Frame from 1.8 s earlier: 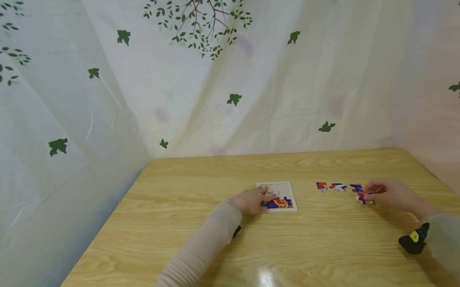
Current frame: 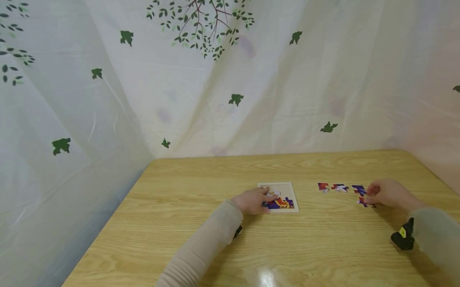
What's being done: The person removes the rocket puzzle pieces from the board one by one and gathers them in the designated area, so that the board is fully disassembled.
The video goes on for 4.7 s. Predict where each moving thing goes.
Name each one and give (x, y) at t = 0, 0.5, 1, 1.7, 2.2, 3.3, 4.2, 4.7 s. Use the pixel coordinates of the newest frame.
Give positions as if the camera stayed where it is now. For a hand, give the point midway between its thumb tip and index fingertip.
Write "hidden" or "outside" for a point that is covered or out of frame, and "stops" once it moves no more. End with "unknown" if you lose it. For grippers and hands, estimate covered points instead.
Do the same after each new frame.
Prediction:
right hand: (367, 198) (359, 196) (320, 196) (285, 195) (275, 194) stops

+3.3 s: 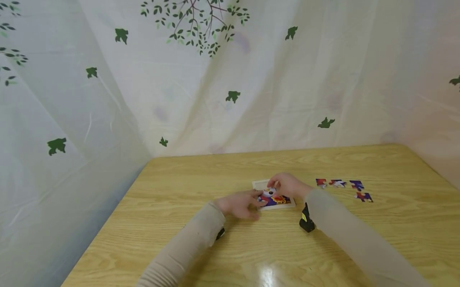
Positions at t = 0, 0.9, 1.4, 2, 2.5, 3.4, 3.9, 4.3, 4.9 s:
white puzzle piece with dark spot: (270, 192) (271, 191) (270, 192) (271, 191) (271, 189) (298, 185) (331, 184) (342, 190) (342, 190)
right hand: (270, 192) (270, 192) (271, 192) (271, 191) (271, 189) (296, 186) (328, 184) (338, 191) (339, 191)

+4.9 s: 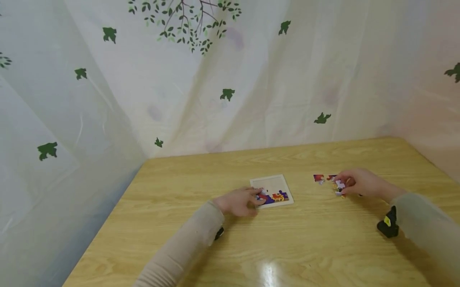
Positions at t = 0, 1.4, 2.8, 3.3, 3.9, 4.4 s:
right hand: (337, 187) (341, 190) (276, 191) (272, 192) (266, 192) (260, 192)

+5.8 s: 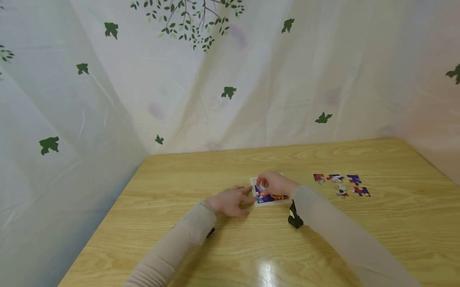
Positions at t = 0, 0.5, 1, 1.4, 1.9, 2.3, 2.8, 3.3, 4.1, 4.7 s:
purple and white puzzle piece: (259, 189) (259, 189) (260, 186) (267, 181) (292, 172) (309, 171) (320, 181) (322, 187) (322, 189) (322, 190)
right hand: (259, 190) (259, 189) (260, 187) (267, 182) (293, 172) (309, 170) (319, 182) (323, 188) stops

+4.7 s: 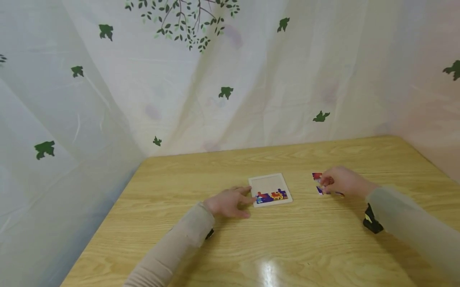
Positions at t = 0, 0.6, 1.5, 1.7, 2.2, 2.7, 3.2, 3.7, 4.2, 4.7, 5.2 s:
right hand: (321, 190) (312, 189) (280, 192) stops

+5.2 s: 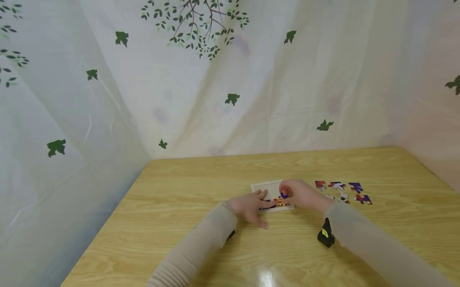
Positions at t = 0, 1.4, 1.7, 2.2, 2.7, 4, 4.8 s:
orange and purple puzzle piece: (283, 199) (324, 201) (343, 202) (367, 205) (370, 212) (371, 213) (372, 217)
right hand: (283, 198) (323, 197) (341, 197) (363, 200) (366, 209) (365, 210) (352, 207)

